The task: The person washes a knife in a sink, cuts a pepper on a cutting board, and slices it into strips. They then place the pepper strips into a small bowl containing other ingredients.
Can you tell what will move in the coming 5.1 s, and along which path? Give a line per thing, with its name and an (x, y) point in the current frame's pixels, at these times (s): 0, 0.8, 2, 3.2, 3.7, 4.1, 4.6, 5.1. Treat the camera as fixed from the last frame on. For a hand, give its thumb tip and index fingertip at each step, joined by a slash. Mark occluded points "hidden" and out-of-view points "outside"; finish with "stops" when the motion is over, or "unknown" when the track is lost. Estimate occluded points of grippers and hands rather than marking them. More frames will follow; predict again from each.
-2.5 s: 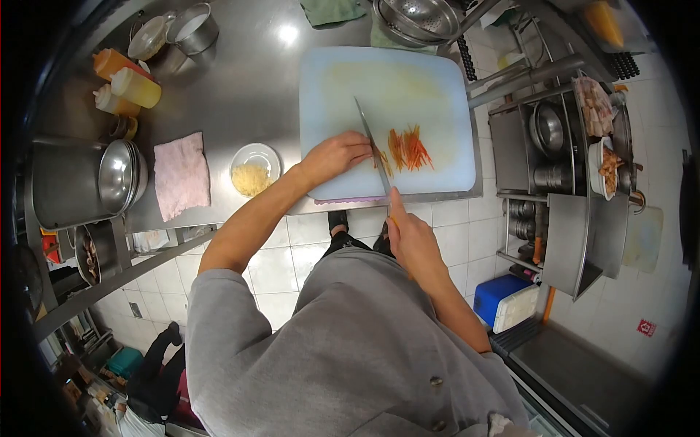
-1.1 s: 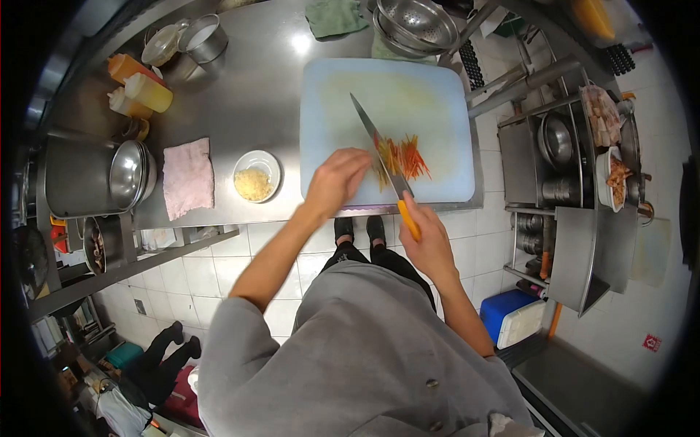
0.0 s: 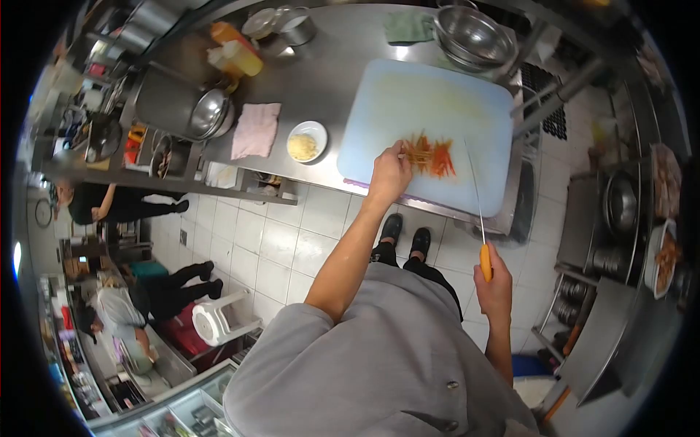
chef's knife with yellow handle: (479, 210) (483, 213) (478, 214) (457, 215) (419, 172) (445, 186) (454, 192) (458, 195)
small white bowl with minced ingredients: (306, 142) (315, 128) (379, 102) stops
bunch of orange pepper strips: (428, 156) (427, 156) (427, 156) (439, 140) (389, 100) (384, 107) stops
left hand: (400, 158)/(394, 143) (297, 133)/(298, 135) (391, 149)/(395, 138) (444, 154)/(435, 128) (392, 115)/(389, 94) (374, 96)/(377, 86) (396, 83)/(400, 81) (393, 84)/(396, 79)
right hand: (479, 267)/(491, 240) (482, 267)/(491, 244) (483, 271)/(491, 242) (465, 251)/(464, 228) (431, 207)/(427, 188) (451, 230)/(453, 208) (456, 236)/(461, 214) (458, 241)/(466, 217)

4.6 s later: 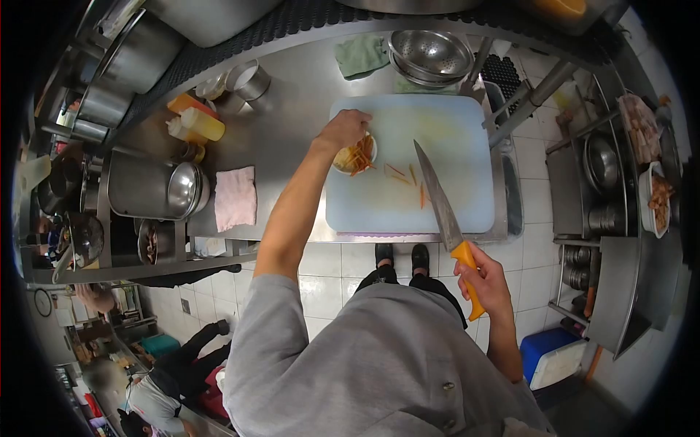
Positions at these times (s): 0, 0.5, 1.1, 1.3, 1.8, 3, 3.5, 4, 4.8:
chef's knife with yellow handle: (448, 224) (453, 225) (463, 230) (465, 234) (470, 237) (467, 239) (463, 238) (466, 264) (451, 267)
left hand: (365, 124)/(368, 119) (364, 127)/(365, 120) (370, 169)/(347, 151) (373, 167)/(350, 149) (371, 162)/(364, 154) (388, 183)/(386, 171) (398, 188)/(404, 172) (397, 194)/(407, 187) (424, 196)/(418, 184)
right hand: (461, 267)/(460, 243) (464, 270)/(465, 244) (474, 275)/(477, 247) (477, 278)/(479, 250) (482, 282)/(484, 255) (479, 285)/(484, 259) (480, 281)/(482, 252) (478, 308)/(482, 282) (471, 306)/(465, 287)

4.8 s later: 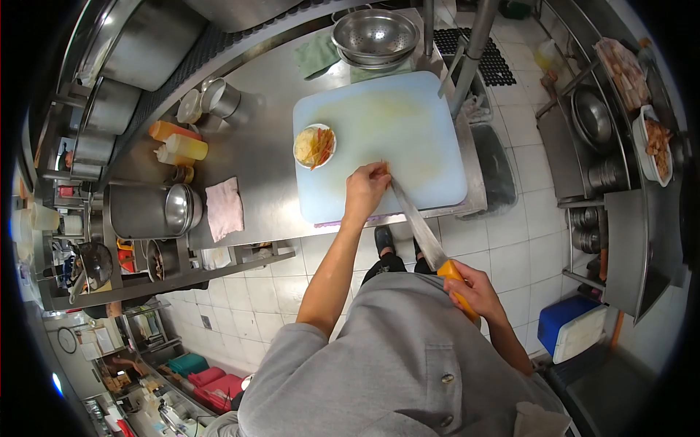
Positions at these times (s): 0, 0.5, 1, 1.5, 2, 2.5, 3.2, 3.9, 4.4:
chef's knife with yellow handle: (429, 244) (384, 216) (427, 214) (437, 187) (418, 148) stops
left hand: (386, 176)/(381, 166) (330, 155)/(323, 144) (324, 159)/(318, 154) (338, 165)/(309, 120) unknown
right hand: (450, 282)/(443, 263) (406, 246)/(393, 230) (441, 251)/(435, 230) (452, 233)/(453, 204) (434, 183)/(430, 160) (333, 124)/(335, 119) (317, 152)/(317, 129) (334, 164)/(332, 152) (331, 147)/(329, 139)

